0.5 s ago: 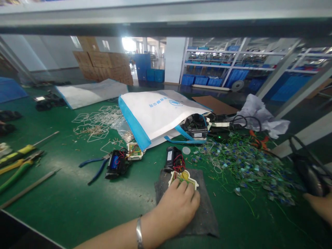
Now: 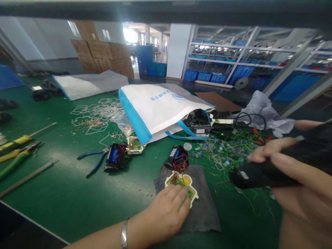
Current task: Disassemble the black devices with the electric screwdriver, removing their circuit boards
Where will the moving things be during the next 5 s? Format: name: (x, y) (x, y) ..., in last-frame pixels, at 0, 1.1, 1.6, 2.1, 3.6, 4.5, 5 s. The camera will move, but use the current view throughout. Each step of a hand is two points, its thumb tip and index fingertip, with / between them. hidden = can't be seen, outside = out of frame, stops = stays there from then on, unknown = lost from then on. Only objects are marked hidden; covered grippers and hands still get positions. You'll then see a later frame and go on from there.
black electric screwdriver: hidden (219, 139) (218, 133) (223, 129) (262, 150) (174, 145) (188, 142)
black device with wired white circuit cover: (179, 172) (176, 169) (177, 169) (177, 169) (171, 160) (164, 158) (163, 156)
left hand: (187, 209)/(192, 198) (188, 206)/(187, 203) (190, 203)/(188, 199) (189, 202)/(187, 201) (168, 168)/(163, 158) (163, 158)/(158, 154) (158, 154)/(154, 151)

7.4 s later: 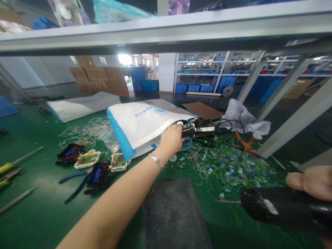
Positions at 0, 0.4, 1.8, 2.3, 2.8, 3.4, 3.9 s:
black electric screwdriver: hidden (251, 181) (188, 152) (203, 166) (200, 147) (197, 149) (190, 149)
black device with wired white circuit cover: (187, 130) (165, 193) (156, 191) (155, 201) (160, 201) (158, 201) (160, 199)
left hand: (182, 140)/(181, 131) (160, 205)/(164, 190) (162, 202)/(161, 190) (155, 216)/(161, 201) (154, 214)/(162, 201) (154, 214)/(161, 202) (155, 212)/(163, 200)

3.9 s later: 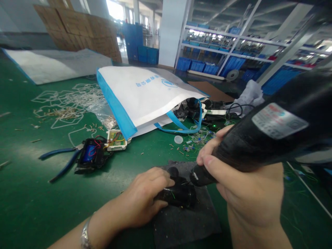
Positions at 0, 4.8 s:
black electric screwdriver: (259, 137) (297, 187)
left hand: (166, 199)/(177, 188) (163, 185)/(170, 179)

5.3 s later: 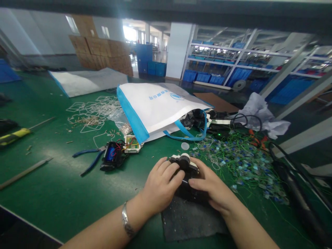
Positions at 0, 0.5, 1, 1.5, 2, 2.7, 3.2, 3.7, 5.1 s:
black device with wired white circuit cover: (187, 176) (185, 173) (185, 172) (194, 174) (193, 178) (183, 175) (182, 170) (186, 170) (179, 169)
small shiny metal part: hidden (165, 163) (159, 162) (130, 143) hidden hidden hidden hidden hidden
left hand: (175, 181)/(184, 171) (169, 163)/(170, 160) (159, 163)/(161, 161) (136, 142)/(135, 140) (211, 145)/(200, 118) (182, 174)/(186, 159) (169, 159)/(174, 157) (174, 163)/(180, 159) (180, 177)/(173, 159)
right hand: (190, 180)/(185, 158) (199, 179)/(190, 155) (191, 173)/(190, 156) (200, 173)/(195, 156) (200, 180)/(194, 158) (187, 172)/(185, 160) (194, 176)/(191, 159) (198, 175)/(191, 156) (193, 167)/(192, 174)

